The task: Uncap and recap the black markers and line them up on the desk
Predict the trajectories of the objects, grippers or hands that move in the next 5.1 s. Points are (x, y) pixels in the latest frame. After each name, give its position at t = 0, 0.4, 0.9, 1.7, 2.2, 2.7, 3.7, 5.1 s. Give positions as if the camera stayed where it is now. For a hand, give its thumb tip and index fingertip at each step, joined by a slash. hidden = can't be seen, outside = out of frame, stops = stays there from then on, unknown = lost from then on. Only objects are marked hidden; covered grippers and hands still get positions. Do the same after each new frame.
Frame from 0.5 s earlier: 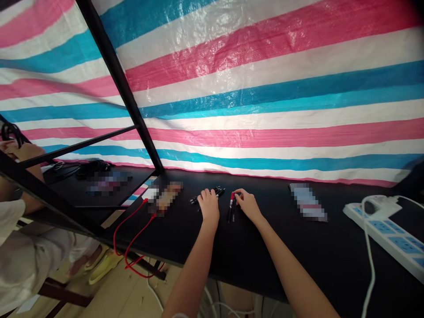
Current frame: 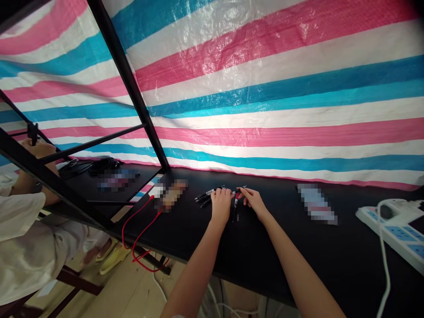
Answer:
translucent grey pen: hidden (236, 193) (261, 192) (241, 208) stops
black marker with white label: hidden hidden (230, 193) (234, 209) stops
slim dark pen: hidden hidden hidden hidden (223, 189) (238, 191) (244, 208) (244, 208)
black marker with white label: hidden hidden hidden hidden (222, 194) (227, 195) (231, 209) (231, 209)
slim black pen with clear cap: hidden hidden hidden hidden hidden hidden (216, 191) (241, 189)
left hand: (233, 195)/(230, 195) (236, 196)/(235, 194) (231, 194)/(230, 195) (226, 196)/(226, 195) (222, 195)/(221, 194) (232, 195)/(232, 192) (223, 194)/(222, 196) (233, 195)/(231, 194)
right hand: (241, 189)/(237, 190) (247, 185)/(240, 185) (274, 180)/(266, 183) (248, 190)/(246, 197) (244, 191)/(242, 198) (250, 184)/(243, 185) (247, 193)/(243, 198) (253, 183)/(251, 185)

